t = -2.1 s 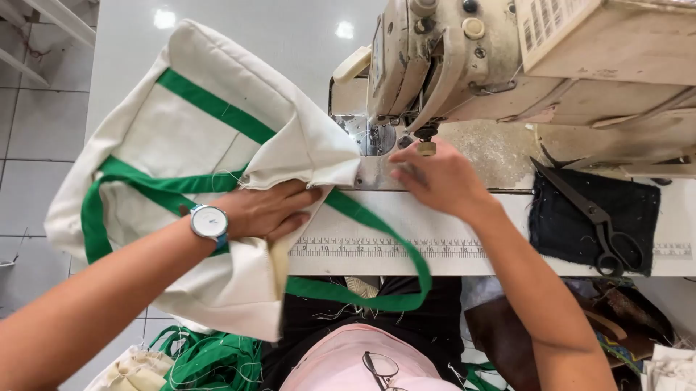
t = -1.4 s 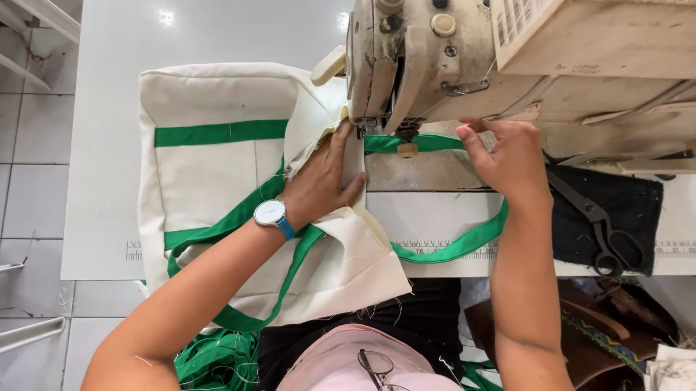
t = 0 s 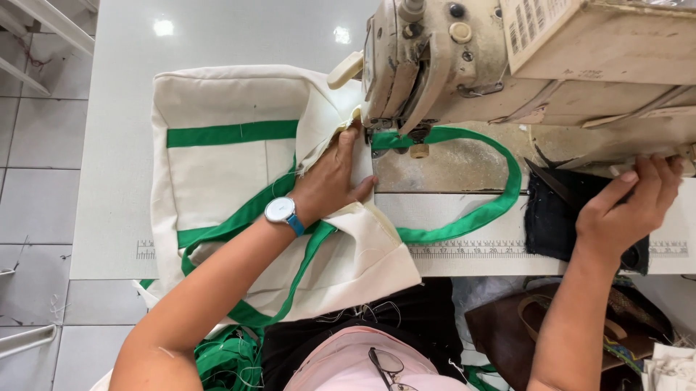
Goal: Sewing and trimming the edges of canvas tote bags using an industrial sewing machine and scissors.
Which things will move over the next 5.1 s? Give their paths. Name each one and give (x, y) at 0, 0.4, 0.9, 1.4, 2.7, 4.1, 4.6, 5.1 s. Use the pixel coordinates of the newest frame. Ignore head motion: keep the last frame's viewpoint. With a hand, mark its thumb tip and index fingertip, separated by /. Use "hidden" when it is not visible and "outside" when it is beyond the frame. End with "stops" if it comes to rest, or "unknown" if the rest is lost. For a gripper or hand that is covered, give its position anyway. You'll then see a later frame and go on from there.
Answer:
white canvas tote bag with green straps: (266, 185) (271, 178) (265, 190) (267, 191) (263, 126) stops
left hand: (377, 178)/(361, 126) (374, 183)/(370, 159) (306, 303)/(290, 290) (375, 234)/(373, 227) (359, 162)/(354, 154) (332, 270)/(327, 267) (329, 247)/(321, 231) (351, 201)/(347, 179)
right hand: (633, 174)/(642, 156) (546, 214)/(540, 201) (406, 238)/(398, 241) (373, 255)/(366, 251) (379, 198)/(377, 196) (377, 188)/(367, 174) (373, 194)/(370, 182) (366, 218)/(363, 213)

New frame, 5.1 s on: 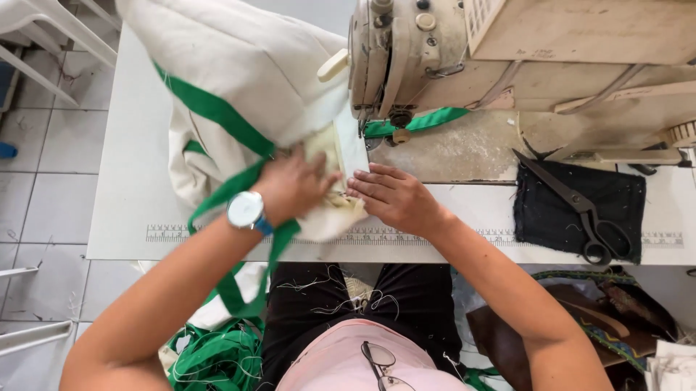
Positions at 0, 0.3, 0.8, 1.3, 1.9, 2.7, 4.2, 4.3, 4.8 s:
white canvas tote bag with green straps: (256, 117) (255, 112) (252, 123) (244, 140) (249, 138) (221, 167) (245, 136) (249, 132) (239, 139)
left hand: (342, 188)/(340, 169) (319, 179)/(330, 158) (337, 192)/(343, 184) (330, 279)/(316, 283) (250, 225)/(273, 212) (254, 273)/(252, 291) (310, 192)/(300, 192) (322, 175)/(302, 188) (356, 219)/(369, 194)
right hand: (353, 201)/(351, 197) (344, 204)/(341, 197) (355, 197)/(348, 197) (358, 202)/(354, 207) (359, 214)/(355, 191) (288, 255)/(281, 233) (329, 264)/(329, 270) (331, 265)/(333, 272) (338, 267)/(336, 271)

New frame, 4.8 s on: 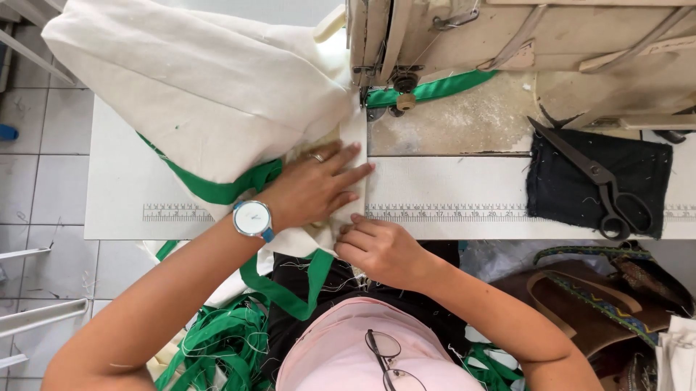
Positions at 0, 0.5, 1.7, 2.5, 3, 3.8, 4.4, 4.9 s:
white canvas tote bag with green straps: (228, 109) (226, 113) (235, 102) (230, 65) (228, 56) (216, 28) (216, 11) (207, 56)
left hand: (357, 194)/(371, 167) (353, 184)/(370, 162) (352, 182)/(349, 158) (331, 128)/(335, 112) (357, 163)/(367, 149) (348, 136)/(352, 121) (290, 92)/(275, 24) (282, 140)/(283, 143)
right hand: (339, 244)/(337, 247) (342, 237)/(341, 237) (348, 227)/(344, 228) (343, 176)/(338, 178) (347, 175)/(349, 178) (353, 136)/(353, 138) (363, 128)/(356, 122) (361, 134)/(357, 127)

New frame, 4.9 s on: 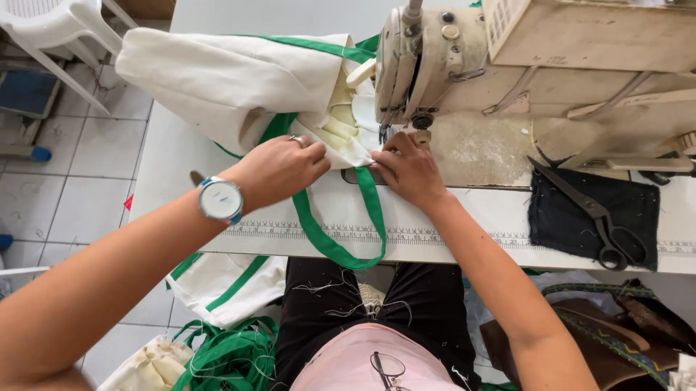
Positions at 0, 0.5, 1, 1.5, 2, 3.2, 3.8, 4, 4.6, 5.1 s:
white canvas tote bag with green straps: (256, 96) (253, 126) (270, 179) (269, 152) (263, 159) (266, 137) (251, 120) (271, 171) (276, 157) (285, 157)
left hand: (311, 167)/(312, 169) (320, 223)/(310, 231) (365, 187)/(365, 172) (355, 176)/(358, 146) (351, 189)/(374, 189) (357, 169)/(380, 156) (300, 116)/(273, 120) (317, 269)/(325, 262) (316, 120)/(298, 121) (346, 148)/(324, 117)
right hand: (378, 165)/(374, 159) (376, 173)/(369, 156) (382, 213)/(372, 208) (363, 209)/(367, 206) (428, 195)/(412, 197) (395, 167)/(382, 152) (411, 164)/(385, 149) (380, 225)/(370, 185) (364, 233)/(361, 227) (383, 242)/(378, 222)

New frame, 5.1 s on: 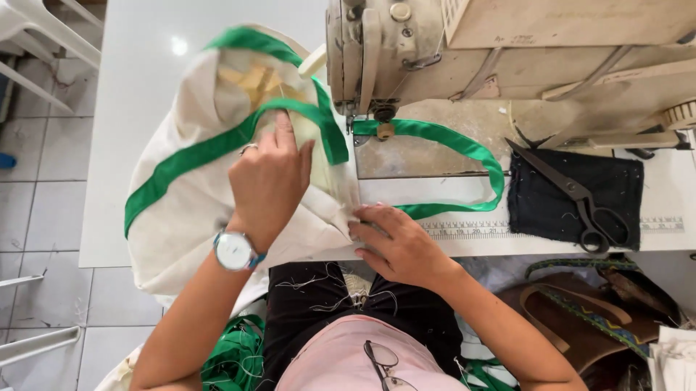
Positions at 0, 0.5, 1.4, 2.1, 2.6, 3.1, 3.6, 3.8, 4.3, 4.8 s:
white canvas tote bag with green straps: (239, 163) (242, 157) (234, 167) (246, 172) (259, 197) (248, 172) (246, 168) (243, 170) (244, 168) (238, 152)
left hand: (310, 145)/(281, 113) (331, 190)/(337, 175) (324, 214)/(332, 186) (284, 233)/(296, 219) (337, 275)/(359, 266) (286, 129)/(243, 97) (356, 189)/(360, 175) (319, 146)/(308, 134) (346, 186)/(350, 177) (339, 212)/(348, 195)
right hand: (355, 247)/(348, 226) (365, 234)/(361, 220) (356, 220)/(347, 218) (354, 217)/(347, 211) (356, 233)/(352, 226) (361, 237)/(360, 238) (355, 234)/(350, 235) (353, 233)/(347, 235) (350, 233)/(345, 236) (344, 224)/(339, 223)

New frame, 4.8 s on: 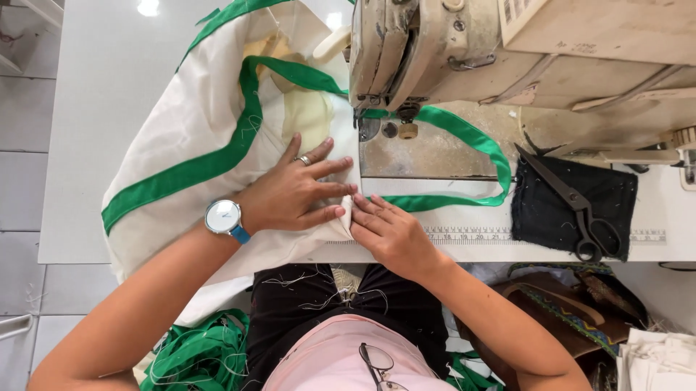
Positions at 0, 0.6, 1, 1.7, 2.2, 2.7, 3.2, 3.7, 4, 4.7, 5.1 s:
white canvas tote bag with green straps: (234, 141) (230, 100) (246, 96) (252, 85) (253, 87) (236, 135) (241, 117) (239, 108) (237, 104) (235, 75) (236, 55)
left hand: (343, 213)/(352, 193) (346, 143)/(342, 119) (274, 79)/(271, 59) (251, 60)/(263, 66) (278, 86)/(271, 89) (389, 266)/(378, 258) (295, 166)/(289, 143) (290, 56)/(243, 9) (352, 172)/(354, 162) (356, 158)/(351, 148) (332, 73)/(315, 62)
right hand: (350, 227)/(344, 224) (348, 166)/(346, 166) (361, 151)/(359, 162) (353, 159)/(353, 156) (353, 160)/(352, 156) (363, 212)/(358, 193) (353, 205)/(348, 197) (360, 193)/(352, 192) (353, 207)/(354, 204) (352, 163)/(354, 165) (361, 146)/(361, 148)

